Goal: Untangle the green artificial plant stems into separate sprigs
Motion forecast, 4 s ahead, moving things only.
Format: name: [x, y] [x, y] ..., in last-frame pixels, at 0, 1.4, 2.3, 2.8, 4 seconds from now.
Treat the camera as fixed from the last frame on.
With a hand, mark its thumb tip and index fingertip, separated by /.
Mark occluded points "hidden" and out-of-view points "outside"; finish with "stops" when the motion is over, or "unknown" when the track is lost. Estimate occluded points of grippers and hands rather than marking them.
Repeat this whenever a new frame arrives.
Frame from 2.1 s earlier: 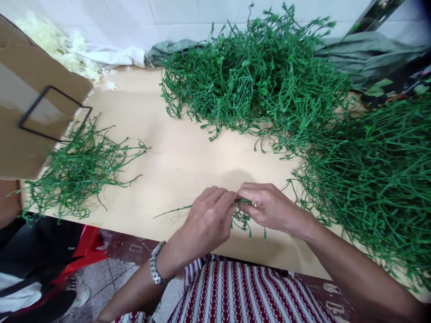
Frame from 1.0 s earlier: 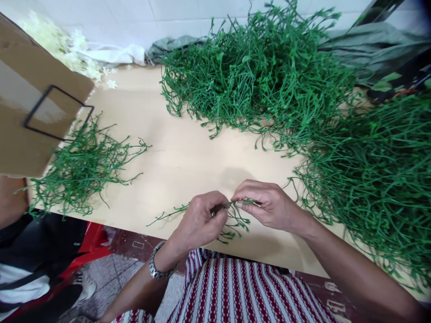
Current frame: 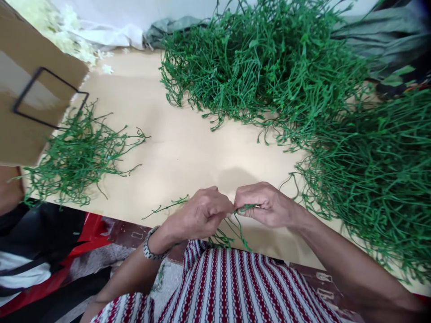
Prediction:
green branched plastic stem: [219, 220] [216, 216] [229, 210] [234, 210] [233, 224]
small bunch of green sprigs: [247, 208] [263, 194] [257, 200] [256, 200] [251, 204]
left hand: [222, 209]/[227, 224] [227, 200]/[231, 208] [230, 196]/[235, 195] [234, 198]/[237, 202] [232, 209]/[233, 222]
right hand: [239, 211]/[239, 218] [253, 191]/[248, 200] [241, 203]/[232, 198] [238, 203]/[235, 204] [236, 213]/[241, 217]

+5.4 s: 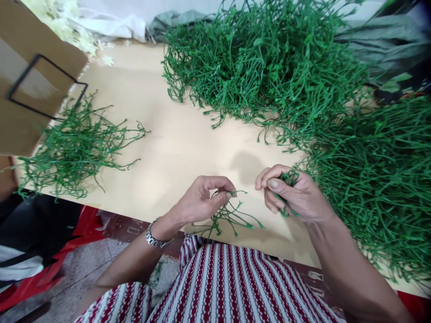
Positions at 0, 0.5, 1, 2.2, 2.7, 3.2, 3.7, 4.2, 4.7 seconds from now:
green branched plastic stem: [222, 212] [226, 210] [231, 209] hidden hidden [232, 201] [229, 206] [227, 210] [230, 207]
small bunch of green sprigs: [287, 184] [253, 196] [256, 205] hidden hidden hidden hidden hidden hidden
left hand: [233, 195]/[237, 201] [237, 192]/[243, 192] [243, 200]/[243, 200] unknown
right hand: [269, 182]/[267, 188] [236, 200]/[234, 198] [245, 204]/[243, 206] unknown

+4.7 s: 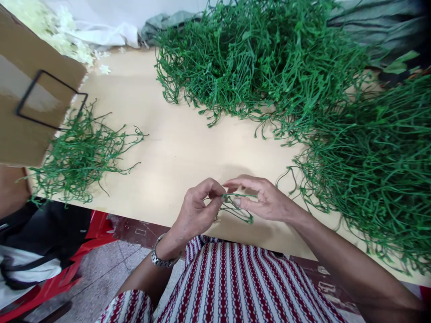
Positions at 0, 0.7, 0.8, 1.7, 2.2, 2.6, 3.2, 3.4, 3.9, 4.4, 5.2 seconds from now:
green branched plastic stem: [228, 205] [219, 198] [219, 199] [225, 210] [227, 212] [227, 209] [231, 224] [229, 204] [229, 203] [228, 207] [222, 193]
left hand: [224, 197]/[225, 201] [226, 197]/[228, 196] [223, 198]/[227, 202] [226, 209]/[229, 220] [226, 211]/[226, 220] [225, 207]/[226, 216] [233, 219]/[225, 234] [233, 202]/[238, 210] [230, 198]/[234, 200] [234, 206]/[234, 213] [226, 193]/[229, 194]
right hand: [234, 201]/[222, 187] [233, 196]/[227, 194] [233, 199]/[226, 197] [232, 209]/[237, 214] [235, 208]/[244, 214] [232, 206]/[241, 214] [245, 220]/[256, 231] [242, 192]/[245, 201] [233, 202]/[237, 210] [234, 205]/[237, 211] [243, 201]/[231, 196]

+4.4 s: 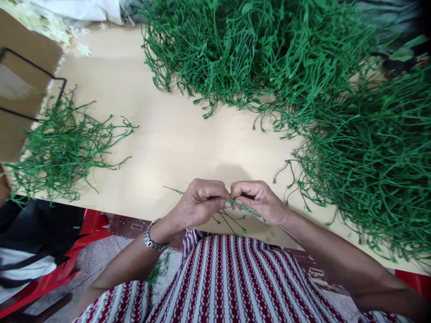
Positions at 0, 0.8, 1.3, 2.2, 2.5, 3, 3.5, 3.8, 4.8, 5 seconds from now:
green branched plastic stem: [226, 205] [218, 189] [225, 194] [223, 206] [223, 211] [226, 213] [226, 195] stops
left hand: [232, 203]/[232, 211] [223, 189]/[226, 191] [229, 192]/[230, 190] [228, 208]/[224, 217] [231, 217]/[218, 223] [225, 218]/[216, 223] [233, 200]/[223, 205] [230, 194]/[226, 200] [228, 195]/[227, 200] [228, 201]/[219, 210]
right hand: [232, 202]/[235, 208] [240, 198]/[228, 193] [227, 196]/[225, 193] [231, 204]/[232, 209] [231, 211]/[241, 222] [233, 221]/[244, 225] [231, 188]/[230, 199] [230, 191]/[230, 198] [227, 196]/[228, 198] [226, 203]/[229, 208]

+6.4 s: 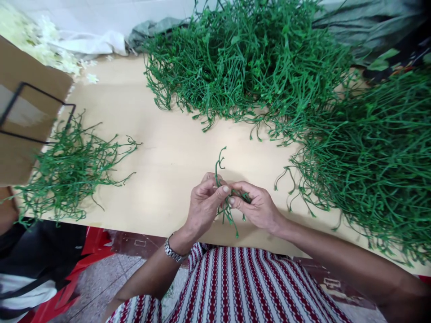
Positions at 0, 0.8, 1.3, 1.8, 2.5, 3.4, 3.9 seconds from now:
small bunch of green sprigs: [242, 196] [251, 201] [245, 206] [242, 210] [240, 210] [248, 209] [239, 203]
left hand: [231, 189]/[228, 194] [228, 193]/[229, 193] [226, 200]/[229, 199] [235, 209]/[229, 203] [228, 208]/[228, 207] [228, 206]/[230, 210] [232, 187]/[232, 184]
right hand: [228, 199]/[223, 194] [235, 198]/[233, 199] [234, 203]/[232, 203] [234, 205]/[223, 196] [237, 203]/[229, 200] [242, 201]/[243, 210] [232, 181]/[228, 191]

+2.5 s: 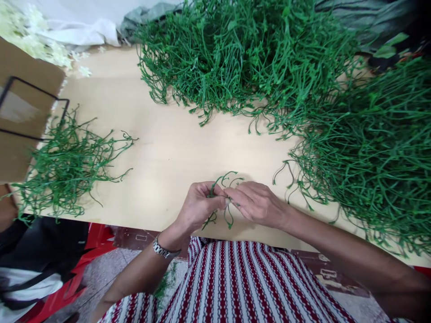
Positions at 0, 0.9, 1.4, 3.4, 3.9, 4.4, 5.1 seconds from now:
green branched plastic stem: [220, 197] [211, 194] [214, 194] hidden hidden hidden hidden
small bunch of green sprigs: [236, 205] [245, 203] [236, 198] hidden hidden hidden hidden
left hand: [224, 203]/[225, 202] [224, 201]/[226, 205] [228, 182]/[228, 179] unknown
right hand: [234, 198]/[226, 195] [239, 196]/[240, 205] [228, 176]/[225, 186] unknown

